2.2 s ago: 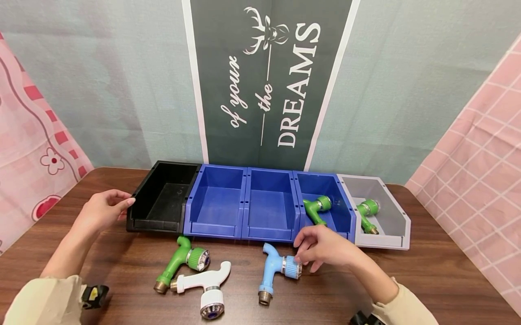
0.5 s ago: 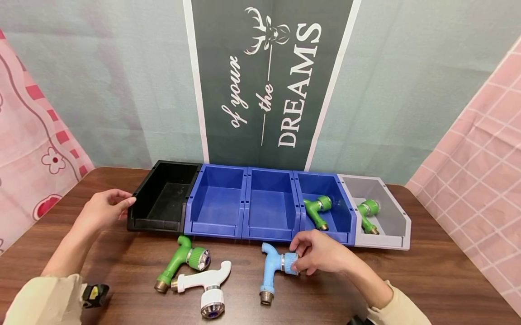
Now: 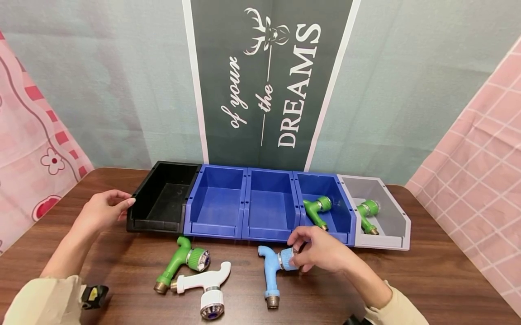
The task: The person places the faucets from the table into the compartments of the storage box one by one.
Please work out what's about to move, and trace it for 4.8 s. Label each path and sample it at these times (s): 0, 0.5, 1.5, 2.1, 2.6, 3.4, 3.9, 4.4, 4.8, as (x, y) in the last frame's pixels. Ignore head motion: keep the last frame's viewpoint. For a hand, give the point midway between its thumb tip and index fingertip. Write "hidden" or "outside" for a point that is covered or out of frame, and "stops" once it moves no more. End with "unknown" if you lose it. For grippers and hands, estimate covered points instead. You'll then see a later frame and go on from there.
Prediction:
light blue faucet: (273, 265) (274, 265) (272, 245) (271, 229) (270, 215) (270, 201) (266, 197) (263, 200) (262, 202)
right hand: (296, 260) (297, 255) (296, 235) (292, 218) (292, 203) (290, 188) (286, 184) (281, 186) (276, 189)

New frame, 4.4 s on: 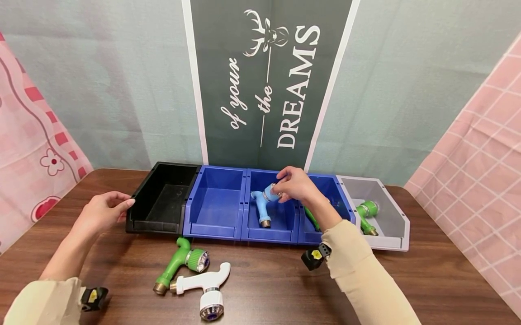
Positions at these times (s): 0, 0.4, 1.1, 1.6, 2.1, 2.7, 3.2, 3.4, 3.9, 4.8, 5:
right hand: (280, 186) (276, 190) (277, 192) (277, 192) (278, 193) (287, 191) (305, 189) (313, 190) (338, 194) (378, 198) (387, 198)

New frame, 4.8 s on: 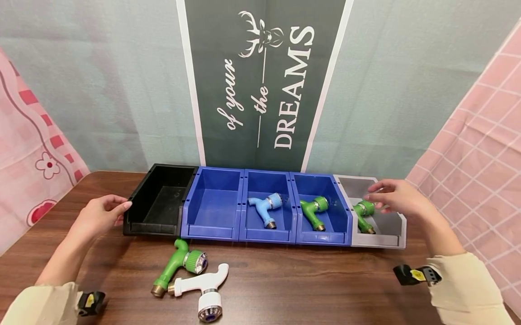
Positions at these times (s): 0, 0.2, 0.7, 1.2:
right hand: (374, 196) (384, 197) (400, 204) (405, 214)

